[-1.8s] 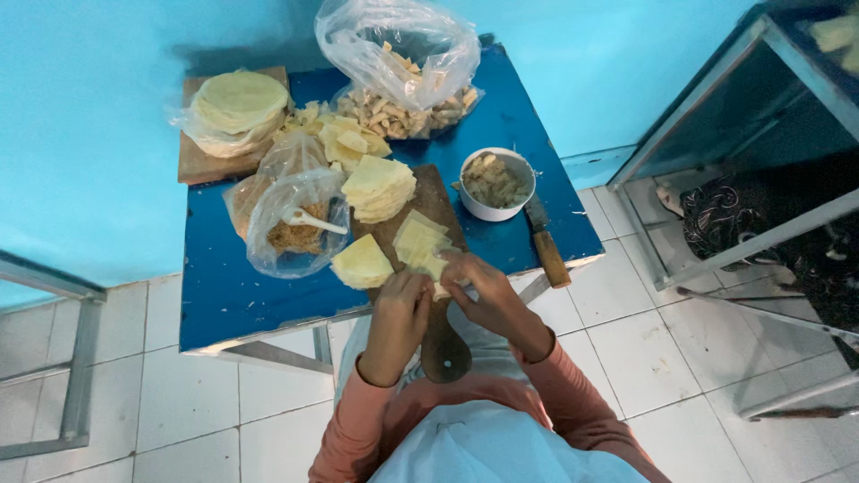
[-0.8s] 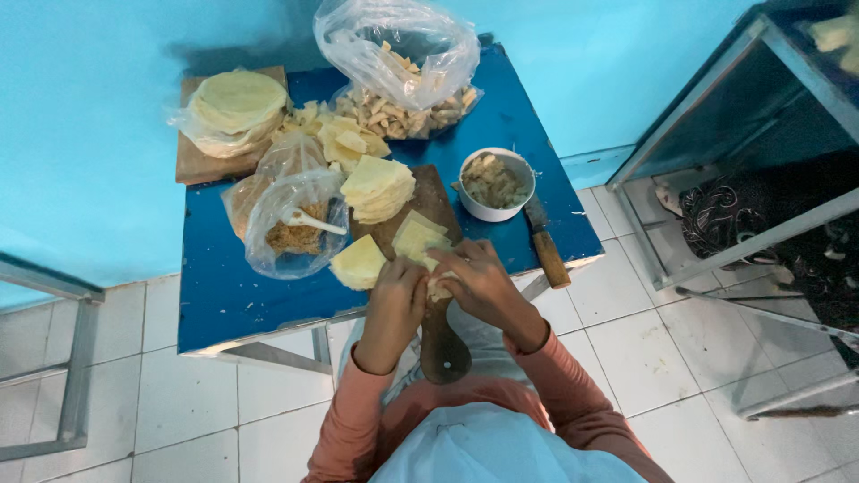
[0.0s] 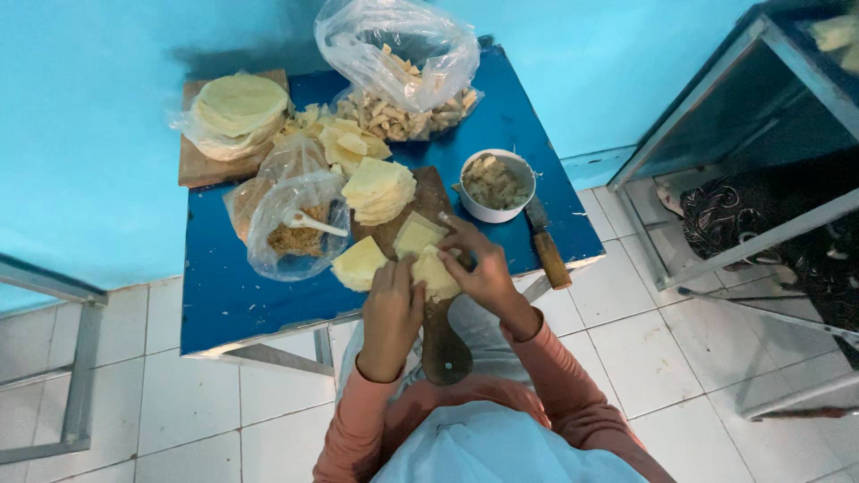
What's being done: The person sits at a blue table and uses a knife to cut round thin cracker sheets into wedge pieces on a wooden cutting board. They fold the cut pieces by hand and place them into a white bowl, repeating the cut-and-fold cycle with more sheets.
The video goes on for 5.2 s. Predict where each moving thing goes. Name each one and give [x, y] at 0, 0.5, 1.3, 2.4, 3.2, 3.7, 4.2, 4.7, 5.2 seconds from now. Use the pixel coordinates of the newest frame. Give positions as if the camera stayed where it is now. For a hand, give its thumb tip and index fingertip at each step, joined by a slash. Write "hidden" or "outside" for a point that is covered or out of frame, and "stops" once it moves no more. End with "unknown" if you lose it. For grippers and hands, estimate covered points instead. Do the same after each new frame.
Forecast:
white plastic spoon: [314, 223] [314, 223] [321, 223] [331, 214] [463, 269] [454, 273] [457, 276] [322, 243] [322, 243]
left hand: [421, 283]/[413, 257] [430, 271]/[414, 253] [404, 289]/[397, 295] [410, 294]/[404, 299] [423, 291]/[411, 287] [412, 281]/[407, 280] [416, 288]/[404, 280] [415, 289]/[406, 287] [420, 282]/[417, 278]
right hand: [443, 253]/[444, 230] [443, 270]/[443, 220] [353, 238]/[335, 206] [360, 206]/[352, 182] [503, 269]/[504, 244] [495, 279]/[497, 264] [497, 284]/[499, 266] [405, 241]/[391, 210] [462, 289]/[466, 258]

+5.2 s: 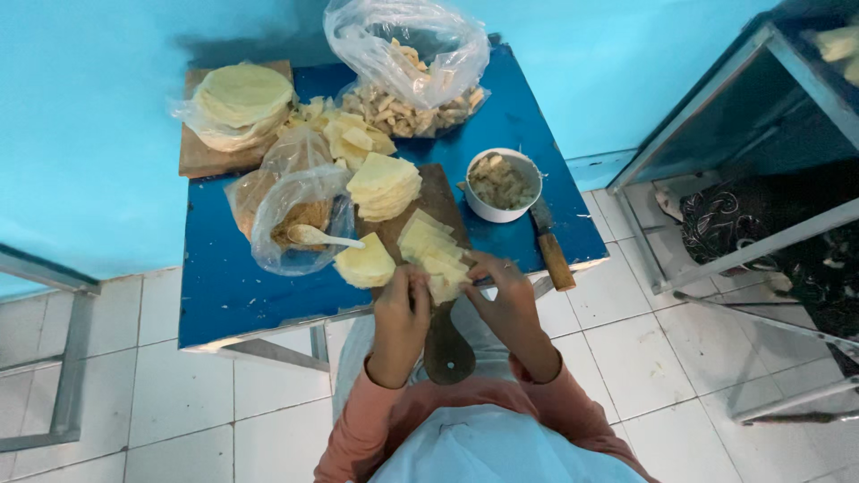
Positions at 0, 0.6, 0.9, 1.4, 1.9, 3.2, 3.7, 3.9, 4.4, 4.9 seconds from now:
thin yellow wrapper wedge: [444, 280] [438, 281] [439, 282] [436, 278] [435, 275] [429, 261] [428, 240] [441, 252] [459, 237] hidden
left hand: [421, 280]/[418, 275] [432, 288]/[428, 276] [432, 293]/[432, 283] [431, 292]/[432, 284] [428, 283]/[428, 276] [421, 271]/[421, 265] [418, 269]/[407, 235] [435, 267]/[414, 236] [411, 268]/[393, 240] [406, 270]/[389, 249]
right hand: [462, 288]/[467, 257] [446, 290]/[451, 268] [449, 303]/[447, 271] [447, 299]/[443, 261] [444, 282]/[438, 265] [438, 269]/[429, 238] [448, 248]/[457, 214] [452, 260]/[462, 216] [459, 236]/[449, 187] [414, 194]/[409, 149]

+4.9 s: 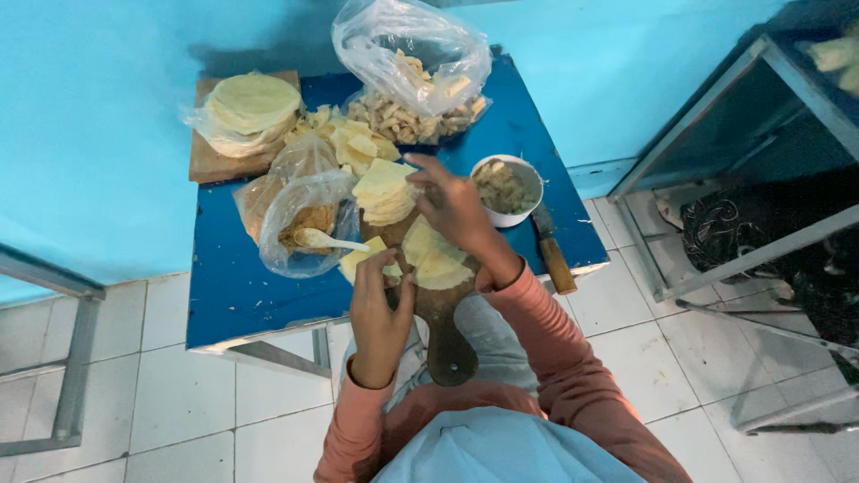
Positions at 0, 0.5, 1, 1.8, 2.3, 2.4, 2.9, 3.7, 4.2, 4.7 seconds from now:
white plastic spoon: [330, 241] [330, 241] [330, 241] [330, 241] [330, 241] [330, 241] [330, 241] [328, 241] [329, 218] [331, 217]
left hand: [409, 274]/[393, 253] [411, 284]/[407, 269] [412, 288]/[408, 273] [409, 291]/[404, 276] [407, 291]/[404, 277] [408, 291]/[405, 277] [406, 291]/[403, 277] [415, 296]/[411, 281] stops
right hand: [417, 200]/[412, 156] [474, 104]/[466, 69] [449, 89]/[437, 35] [442, 113]/[446, 36] [445, 95]/[459, 28] [440, 105]/[450, 33] [443, 86]/[450, 24] [355, 237]/[338, 216] [344, 216]/[324, 192] [345, 211]/[329, 190]

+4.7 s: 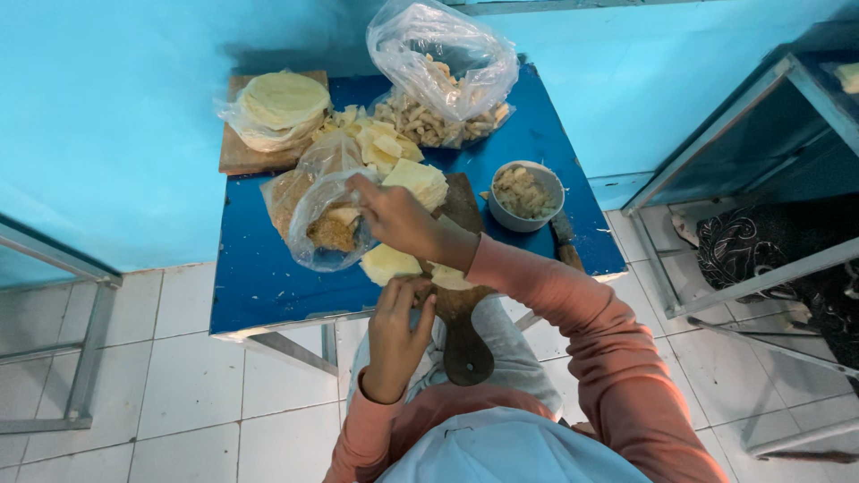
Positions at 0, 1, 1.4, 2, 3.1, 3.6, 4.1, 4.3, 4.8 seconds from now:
white plastic spoon: [354, 213] [364, 208] [442, 217] [494, 268] [467, 285] [478, 272] [356, 239] stops
left hand: [430, 297]/[426, 283] [432, 299]/[429, 285] [440, 291]/[426, 274] [435, 280]/[435, 271] [429, 290]/[421, 277] [434, 286]/[430, 282] [434, 295]/[435, 284] [438, 295]/[438, 287] [443, 298]/[444, 286]
right hand: [364, 210]/[350, 188] [381, 192]/[375, 172] [466, 208]/[463, 181] [515, 264]/[521, 239] [496, 303]/[498, 296] [502, 281]/[519, 272] [394, 228]/[392, 182] [445, 248]/[454, 201] [470, 294]/[478, 260]

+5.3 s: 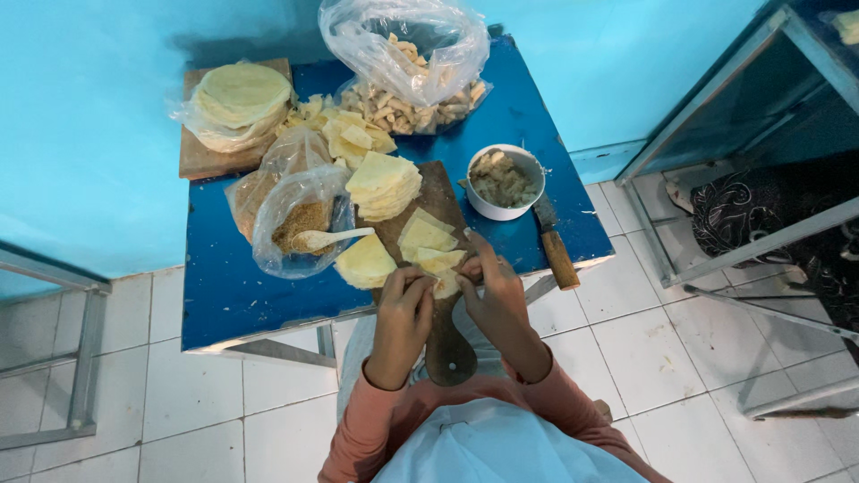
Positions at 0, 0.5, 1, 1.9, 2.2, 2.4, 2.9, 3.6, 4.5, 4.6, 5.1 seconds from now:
thin yellow wrapper wedge: [446, 280] [444, 280] [436, 276] [436, 277] [436, 282] [436, 280] [434, 282] [429, 276] [437, 281] stops
right hand: [463, 278]/[469, 234] [463, 276]/[464, 237] [442, 288]/[451, 257] [445, 297]/[447, 274] [445, 290]/[446, 265] [445, 288]/[441, 260] [445, 294]/[442, 266] [443, 287]/[434, 262] [441, 261]/[428, 240] [442, 253]/[430, 226] [448, 257]/[445, 236]

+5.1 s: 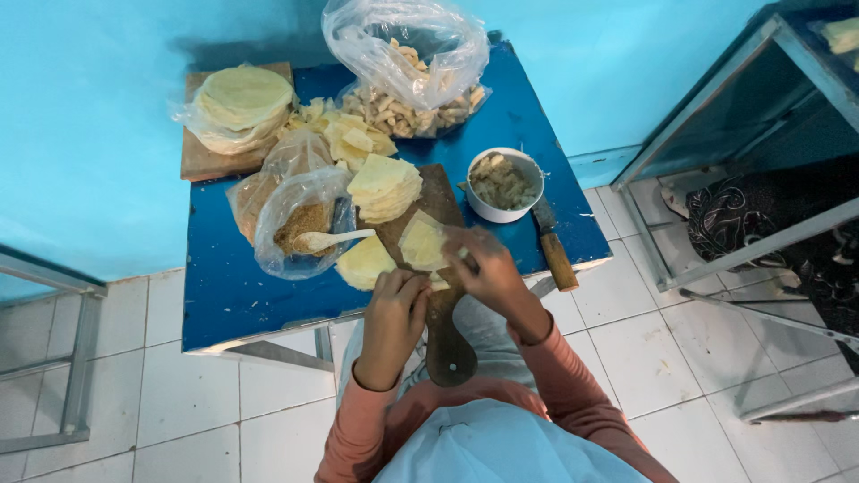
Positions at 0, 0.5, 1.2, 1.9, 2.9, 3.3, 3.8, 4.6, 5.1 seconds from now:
white plastic spoon: [336, 237] [336, 237] [336, 237] [336, 237] [337, 216] [344, 214] [429, 213] [476, 251] [461, 273]
thin yellow wrapper wedge: [438, 283] [432, 275] [434, 252] hidden hidden hidden hidden hidden hidden
thin yellow wrapper wedge: [424, 246] [424, 246] [424, 246] [424, 246] [424, 246] [424, 246] [424, 246] [432, 255] [434, 284]
left hand: [424, 292]/[426, 282] [424, 286]/[423, 271] [417, 274]/[410, 254] [393, 277]/[377, 256] [322, 292]/[314, 283] [323, 290]/[315, 283] [417, 271]/[408, 257] [426, 264]/[417, 254] [415, 295]/[404, 283]
right hand: [447, 259]/[445, 238] [443, 282]/[440, 270] [444, 261]/[455, 226] [463, 113]/[477, 66] [350, 207]/[335, 186] [360, 200]/[350, 180] [455, 205]/[460, 178] [500, 247]/[510, 228] [479, 269]/[487, 250]

